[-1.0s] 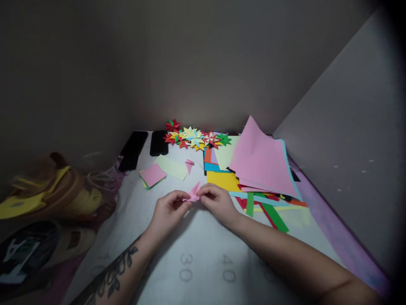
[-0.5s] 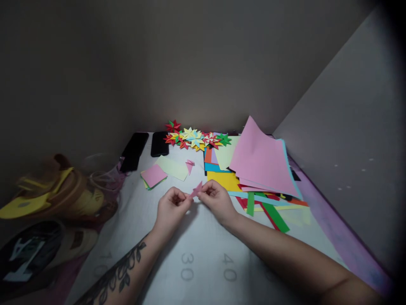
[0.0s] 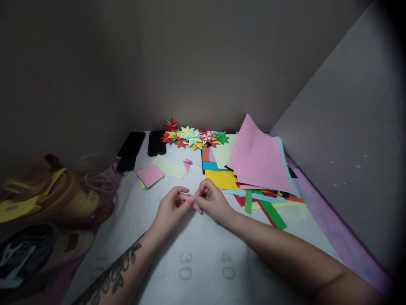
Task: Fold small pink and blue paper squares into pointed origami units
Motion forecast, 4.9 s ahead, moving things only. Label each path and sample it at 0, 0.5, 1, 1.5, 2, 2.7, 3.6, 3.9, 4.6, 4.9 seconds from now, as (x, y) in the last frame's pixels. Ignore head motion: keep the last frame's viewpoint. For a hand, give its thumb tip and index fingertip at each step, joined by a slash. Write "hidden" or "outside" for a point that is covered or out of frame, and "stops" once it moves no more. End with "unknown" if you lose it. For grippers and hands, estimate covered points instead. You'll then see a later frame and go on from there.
folded pink origami unit: (193, 202) (186, 193) (194, 196) (196, 200) (192, 193) (193, 200) (194, 203) (195, 206) (192, 202) (192, 201)
left hand: (193, 200)/(189, 192) (184, 191)/(179, 186) (188, 197)/(192, 195) (189, 198)/(192, 198) (188, 195)/(190, 194) (189, 199)/(192, 197) (192, 202)/(194, 205) (193, 204)/(195, 207) (189, 198)/(190, 203) (188, 197)/(188, 203)
right hand: (196, 198)/(201, 194) (199, 191)/(205, 188) (202, 193)/(194, 186) (197, 189)/(195, 193) (196, 187)/(196, 191) (196, 196)/(194, 197) (197, 200)/(196, 204) (197, 203)/(197, 207) (197, 199)/(195, 202) (196, 200)/(193, 200)

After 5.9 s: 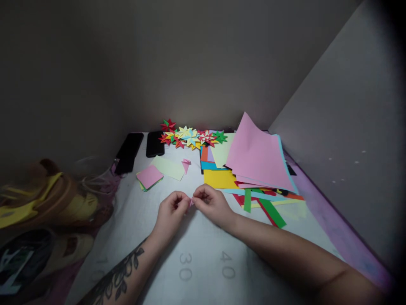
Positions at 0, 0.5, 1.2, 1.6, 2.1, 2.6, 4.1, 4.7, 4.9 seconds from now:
folded pink origami unit: (192, 202) (187, 200) (187, 198) (191, 200) (188, 203) (191, 157) stops
small pink paper square: (149, 176) (149, 176) (149, 176) (149, 176) (149, 176) (149, 176) (149, 176) (156, 174) (177, 181)
left hand: (188, 199)/(188, 204) (193, 202)/(191, 198) (182, 195)/(182, 200) (187, 197)/(188, 193) (181, 198)/(182, 192) (175, 198)/(180, 193) (145, 186)/(149, 189) (143, 181)/(149, 180) (166, 187)/(167, 189)
right hand: (194, 199)/(195, 199) (195, 198)/(196, 201) (197, 194)/(199, 196) (191, 198)/(191, 194) (194, 200)/(193, 204) (194, 157)/(190, 156) (164, 182)/(158, 174) (165, 175)/(166, 163) (177, 177)/(183, 161)

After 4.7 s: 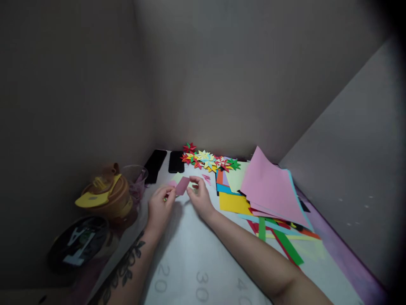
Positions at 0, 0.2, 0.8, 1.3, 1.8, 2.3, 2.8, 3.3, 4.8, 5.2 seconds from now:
small pink paper square: (181, 186) (199, 196) (206, 220) (206, 230) (214, 212) (208, 215) (203, 209) (207, 212) (212, 215) (211, 215)
small pink paper square: hidden hidden hidden hidden (214, 215) (182, 189) stops
left hand: (174, 190)/(177, 191) (191, 199)/(191, 201) (202, 211)/(201, 208) (203, 214)/(204, 210) (201, 212)/(200, 207) (193, 202)/(189, 193) (203, 206)/(197, 204) (206, 212)/(203, 207) (209, 215)/(201, 223) (209, 216)/(201, 223)
right hand: (189, 188)/(191, 179) (202, 192)/(206, 178) (217, 206)/(216, 207) (212, 219)/(213, 222) (223, 201)/(223, 206) (216, 207)/(217, 205) (216, 216)/(209, 217) (214, 210)/(217, 212) stops

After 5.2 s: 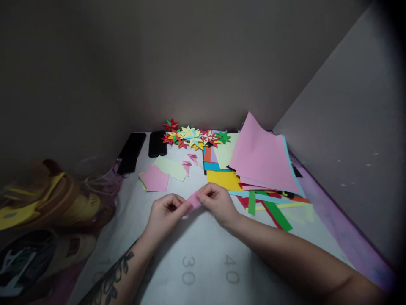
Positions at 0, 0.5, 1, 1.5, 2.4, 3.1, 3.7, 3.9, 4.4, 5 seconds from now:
small pink paper square: (193, 202) (192, 205) (193, 205) (193, 205) (187, 200) (184, 199) (195, 188) (195, 191) (191, 199) (191, 200)
left hand: (190, 204)/(181, 214) (189, 204)/(186, 211) (189, 205)/(185, 214) (189, 205)/(183, 211) (189, 203)/(188, 203) (187, 205)/(184, 197) (183, 195)/(183, 191) (183, 195)/(184, 195) (181, 201)/(182, 205) (187, 213)/(193, 212)
right hand: (197, 194)/(202, 199) (196, 198)/(201, 204) (196, 198)/(201, 203) (195, 198)/(201, 197) (193, 201)/(199, 192) (197, 192)/(202, 187) (201, 186)/(200, 189) (199, 188)/(198, 191) (197, 203)/(192, 205) (201, 204)/(196, 209)

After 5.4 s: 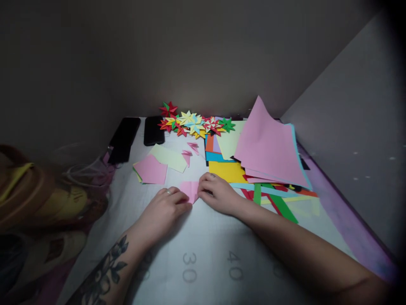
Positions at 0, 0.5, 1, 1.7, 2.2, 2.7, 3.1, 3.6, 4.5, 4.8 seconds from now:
left hand: (184, 210)/(194, 208) (183, 210)/(197, 202) (188, 210)/(193, 209) (183, 212)/(192, 207) (184, 203)/(188, 204) (186, 196)/(185, 200) (187, 195)/(184, 199) (187, 194)/(185, 199) (181, 193)/(182, 192) (179, 193)/(183, 193)
right hand: (201, 192)/(198, 196) (199, 190)/(199, 194) (198, 189)/(198, 193) (206, 189)/(200, 188) (201, 201)/(191, 202) (197, 210)/(190, 208) (197, 209)/(190, 208) (197, 209)/(191, 209) (195, 219)/(194, 213) (200, 212)/(197, 207)

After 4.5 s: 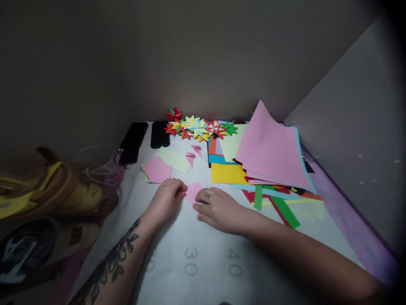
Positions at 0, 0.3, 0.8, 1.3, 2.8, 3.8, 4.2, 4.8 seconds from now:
small pink paper square: (193, 192) (192, 193) (202, 201) (195, 185) (195, 191) stops
left hand: (184, 193)/(186, 192) (183, 192)/(186, 192) (188, 192)/(190, 191) (188, 190)/(190, 185) (190, 210)/(200, 204) (189, 212)/(195, 210) (188, 217)/(195, 210) (187, 217)/(193, 212)
right hand: (198, 217)/(196, 211) (202, 210)/(199, 206) (204, 192)/(202, 192) (195, 202)/(192, 191) (202, 188)/(202, 193) (201, 188)/(202, 191) (211, 181)/(211, 178) (210, 205)/(199, 199)

